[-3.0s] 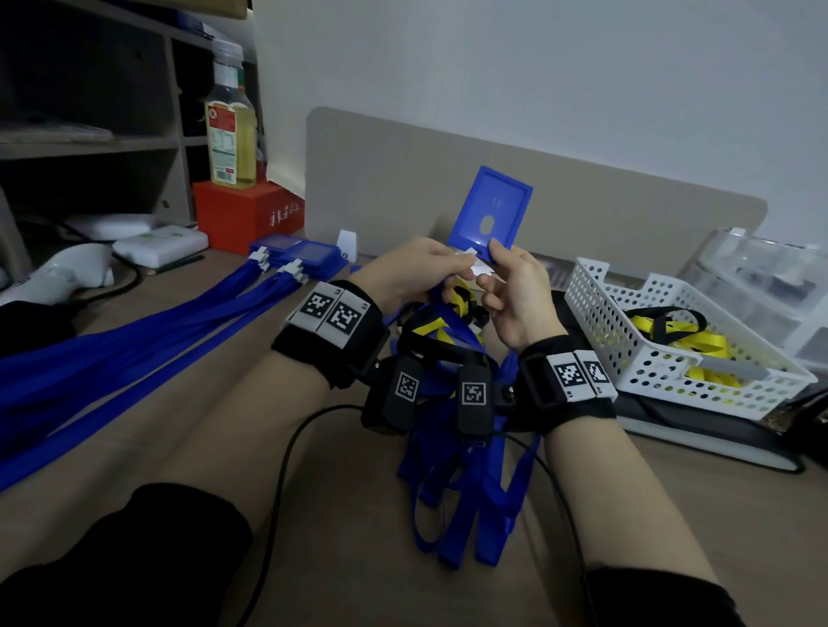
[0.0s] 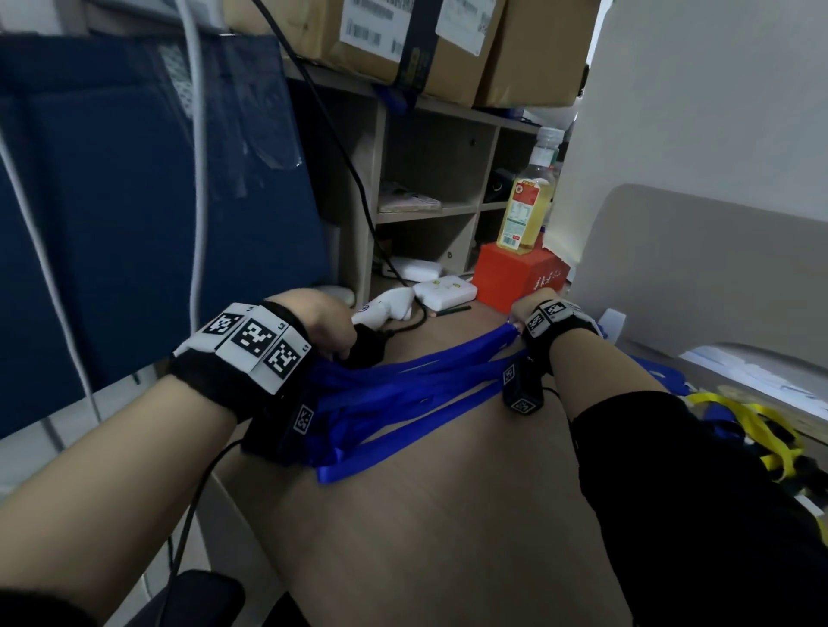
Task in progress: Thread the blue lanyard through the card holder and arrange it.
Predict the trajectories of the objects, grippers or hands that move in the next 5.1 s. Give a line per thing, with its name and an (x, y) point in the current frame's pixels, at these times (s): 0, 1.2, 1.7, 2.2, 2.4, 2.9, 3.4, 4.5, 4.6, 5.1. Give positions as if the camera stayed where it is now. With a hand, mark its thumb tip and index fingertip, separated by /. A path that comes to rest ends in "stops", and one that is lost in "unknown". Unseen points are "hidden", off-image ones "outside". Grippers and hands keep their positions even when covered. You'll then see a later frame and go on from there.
blue card holder: hidden (793, 542) (793, 542) (752, 549) (766, 551) outside (803, 393) outside outside outside
yellow lanyard: (750, 424) (750, 424) outside outside stops
left hand: (339, 358)/(333, 356) (761, 466)/(716, 459) (783, 529)/(753, 499) (778, 560)/(703, 491) (745, 550)/(689, 489) (810, 447)/(717, 367) (756, 363)/(752, 363) outside/(826, 385) outside/(820, 384) outside/(824, 346)
right hand: (507, 306)/(513, 301) (814, 426)/(816, 433) (771, 518)/(787, 504) (729, 518)/(797, 526) (739, 531)/(790, 543) outside outside/(815, 430) outside outside outside

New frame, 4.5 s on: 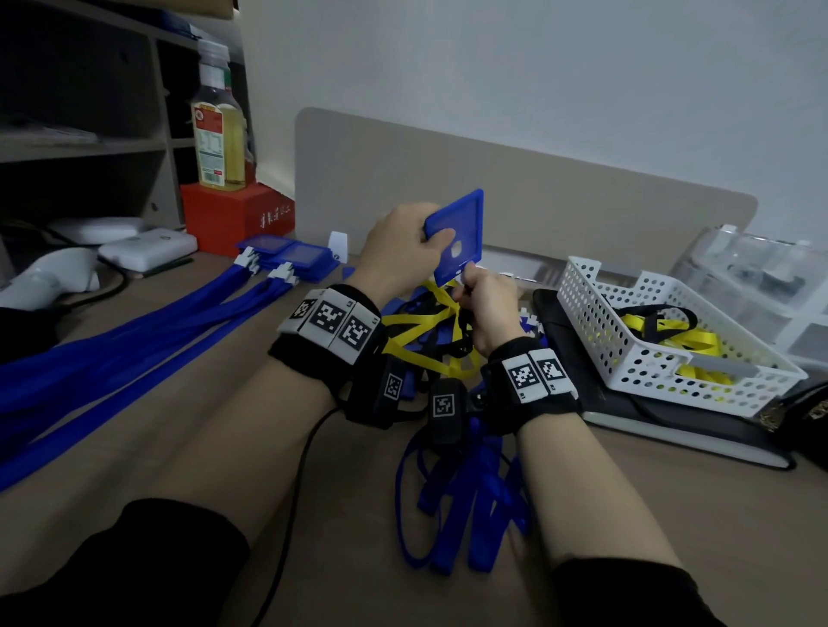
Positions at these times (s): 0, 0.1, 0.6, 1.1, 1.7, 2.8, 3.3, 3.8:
blue card holder: (455, 235) (454, 234) (447, 224) (464, 251) (461, 213) (435, 228) (479, 244) (486, 252)
black lanyard: (458, 339) (459, 340) (463, 316) (458, 309) (449, 299) (510, 288) (630, 283) (618, 313)
left hand: (447, 228)/(436, 241) (447, 228)/(434, 242) (431, 219)/(432, 215) (432, 231)/(446, 254) (419, 204)/(447, 217) (399, 214)/(416, 229) (449, 224)/(455, 234) (459, 231)/(466, 238)
right hand: (466, 276)/(471, 282) (469, 270)/(471, 279) (473, 272)/(473, 270) (496, 232)/(486, 232) (449, 275)/(439, 269) (531, 257)/(534, 253) (640, 256)/(650, 270) (660, 285)/(660, 291)

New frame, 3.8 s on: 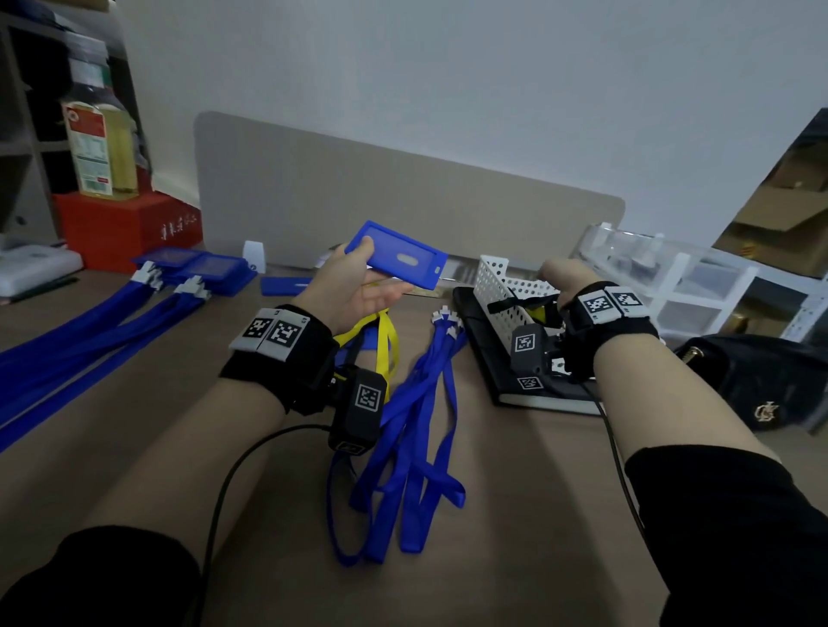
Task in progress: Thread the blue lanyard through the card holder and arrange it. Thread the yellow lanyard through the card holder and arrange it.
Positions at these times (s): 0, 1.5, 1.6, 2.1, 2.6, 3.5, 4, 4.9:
blue card holder: (397, 255) (374, 251) (373, 253) (370, 265) (362, 282) (351, 312) (360, 306) (373, 306)
black lanyard: (523, 304) (555, 311) stops
blue lanyard: hidden (425, 402) (425, 396) (427, 401) (431, 335) (386, 342) (392, 339) (399, 351)
left hand: (373, 236)/(381, 242) (366, 248)/(364, 248) (364, 248)/(360, 248) (358, 262)/(356, 259) (343, 275)/(356, 259) (350, 263)/(345, 293) (357, 257)/(356, 290) (368, 269)/(354, 299)
right hand: (553, 277)/(554, 282) (429, 301)/(428, 304) (431, 311)/(435, 312) (432, 324)/(433, 322) (410, 268)/(401, 275) (353, 279)/(350, 275) (364, 272)/(352, 266) (373, 260)/(362, 273)

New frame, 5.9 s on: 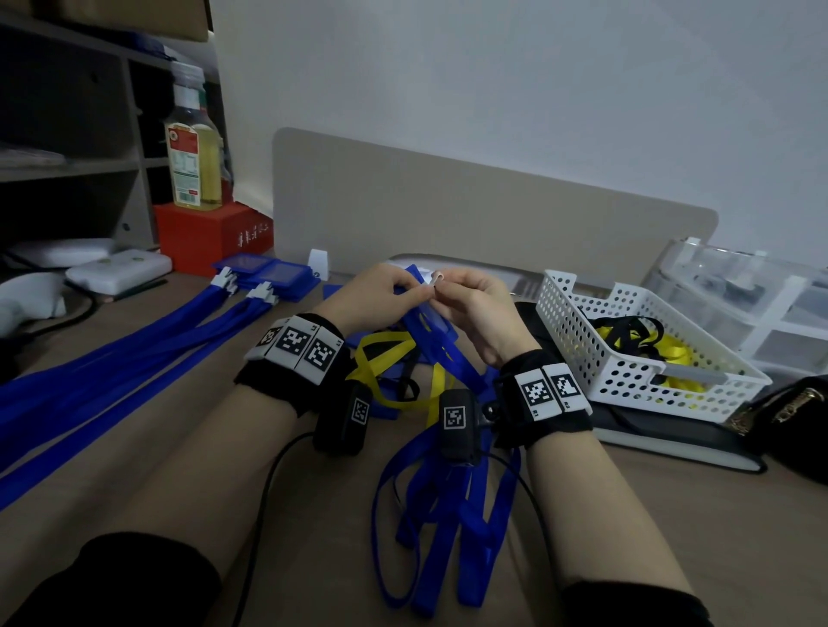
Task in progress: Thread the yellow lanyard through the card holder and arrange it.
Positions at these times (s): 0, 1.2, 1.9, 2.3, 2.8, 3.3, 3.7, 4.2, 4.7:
blue card holder: (430, 317) (398, 250) (404, 263) (413, 268) (405, 261) (394, 251) (395, 262) (429, 217) (344, 184)
blue lanyard: (463, 368) (461, 363) (458, 360) (456, 358) (451, 359) (446, 365) (446, 377) (427, 339) (320, 312)
left hand: (433, 284)/(428, 305) (385, 243)/(388, 235) (390, 258)/(394, 247) (392, 262)/(395, 255) (389, 255)/(388, 235) (385, 247)/(365, 201) (390, 237)/(356, 211) (434, 254)/(440, 281) (309, 219)/(309, 231)
right hand: (439, 281)/(430, 275) (451, 284)/(452, 284) (454, 279)/(455, 275) (456, 276)/(458, 274) (448, 279)/(445, 277) (444, 274)/(435, 292) (412, 286)/(405, 288) (434, 241)/(426, 244) (342, 199)/(344, 206)

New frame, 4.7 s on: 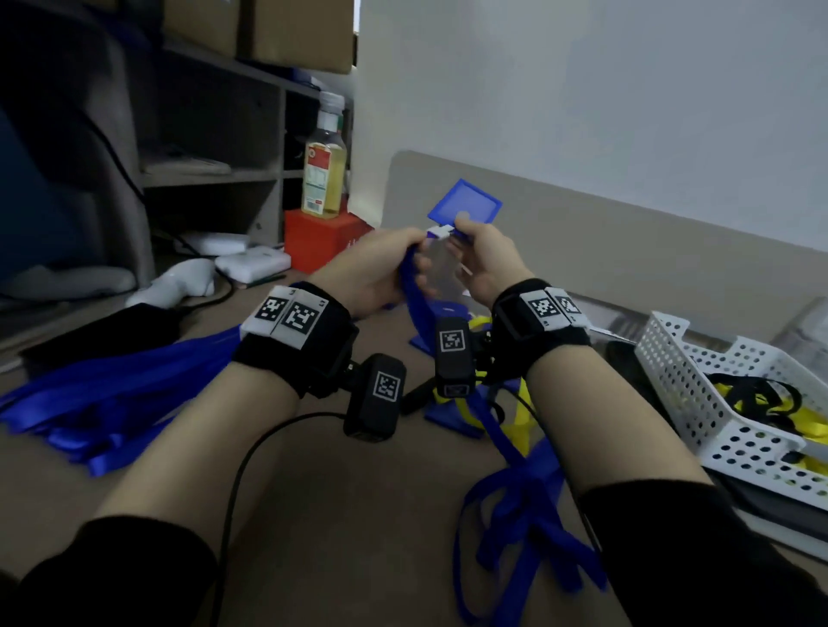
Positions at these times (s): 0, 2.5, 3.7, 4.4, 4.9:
blue card holder: (464, 208) (375, 274) (385, 277) stops
blue lanyard: (427, 323) (252, 367) (260, 366) hidden hidden
blue card holder: hidden hidden (499, 367) (499, 367) (458, 317)
yellow lanyard: (507, 407) (507, 407) (507, 407) (514, 352) (486, 353)
left hand: (427, 237)/(427, 248) (168, 378)/(141, 363) (505, 388)/(484, 372) (476, 367)/(467, 370) (449, 325)/(456, 351)
right hand: (454, 220)/(455, 227) (361, 296)/(366, 287) (523, 343)/(511, 341) (513, 339)/(513, 350) (458, 334)/(446, 311)

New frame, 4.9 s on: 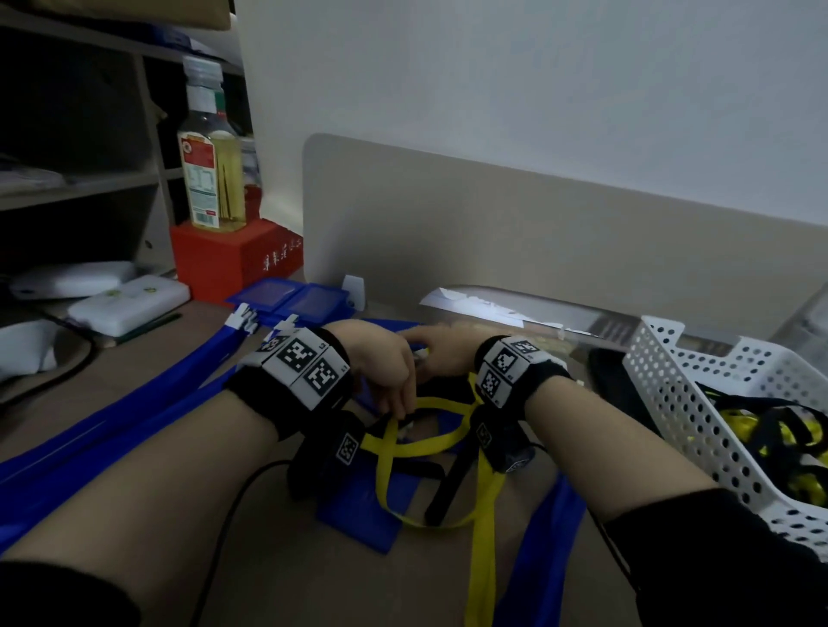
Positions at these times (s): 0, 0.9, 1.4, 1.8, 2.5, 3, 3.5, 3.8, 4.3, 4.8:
blue card holder: (411, 346) (471, 285) (503, 329) (497, 335) (491, 331) (503, 336) (488, 329) (494, 336) (486, 345) (471, 345)
yellow lanyard: (440, 440) outside hidden hidden hidden hidden hidden hidden hidden hidden
left hand: (394, 378)/(407, 409) (468, 335)/(468, 353) (450, 351)/(457, 372) (448, 350)/(455, 373) (452, 348)/(450, 374) (448, 350)/(439, 385) (442, 361)/(418, 391) (447, 369)/(415, 389) (418, 317)/(419, 363) (454, 347)/(453, 386)
right hand: (410, 377)/(394, 343) (477, 288)/(471, 292) (504, 339)/(501, 329) (498, 349)/(496, 340) (495, 341)/(491, 332) (505, 345)/(516, 333) (486, 343)/(500, 327) (496, 345)/(501, 332) (505, 344)/(496, 347) (483, 343)/(468, 354)

